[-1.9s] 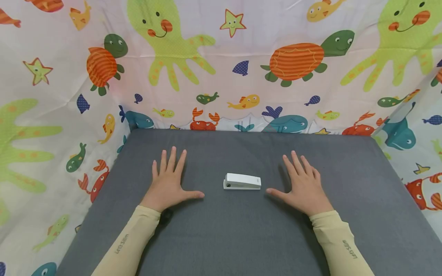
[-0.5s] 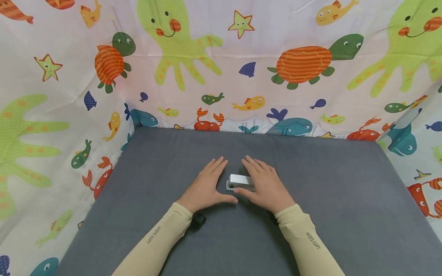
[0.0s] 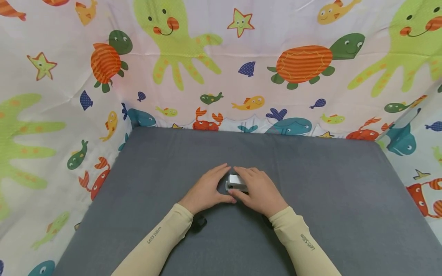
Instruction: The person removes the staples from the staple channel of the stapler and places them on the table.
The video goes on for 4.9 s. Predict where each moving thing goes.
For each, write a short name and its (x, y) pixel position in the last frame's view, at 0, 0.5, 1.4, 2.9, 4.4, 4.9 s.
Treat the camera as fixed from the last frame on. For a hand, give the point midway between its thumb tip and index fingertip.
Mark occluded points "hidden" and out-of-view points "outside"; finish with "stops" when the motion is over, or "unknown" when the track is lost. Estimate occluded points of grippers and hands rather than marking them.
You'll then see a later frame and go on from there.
right hand: (233, 179) (233, 180) (233, 179) (238, 175) (243, 174) (244, 173)

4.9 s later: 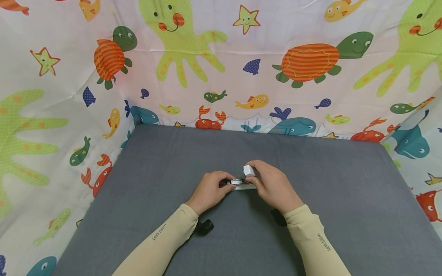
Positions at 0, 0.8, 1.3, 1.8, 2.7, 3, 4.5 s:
right hand: (248, 172) (251, 171) (255, 169) (258, 170) (260, 171) stops

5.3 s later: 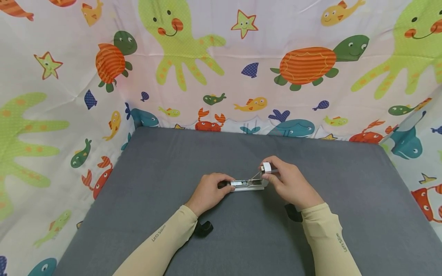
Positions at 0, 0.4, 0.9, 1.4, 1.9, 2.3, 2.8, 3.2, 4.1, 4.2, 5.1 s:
right hand: (263, 171) (264, 171) (264, 171) (265, 171) (267, 171) (268, 171) (268, 171) (270, 171) (272, 170) (273, 170) (278, 170)

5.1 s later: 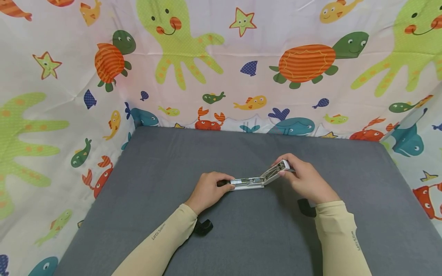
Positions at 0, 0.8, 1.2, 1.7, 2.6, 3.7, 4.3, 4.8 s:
right hand: (278, 169) (286, 170) (287, 173) (289, 169) (242, 179) stops

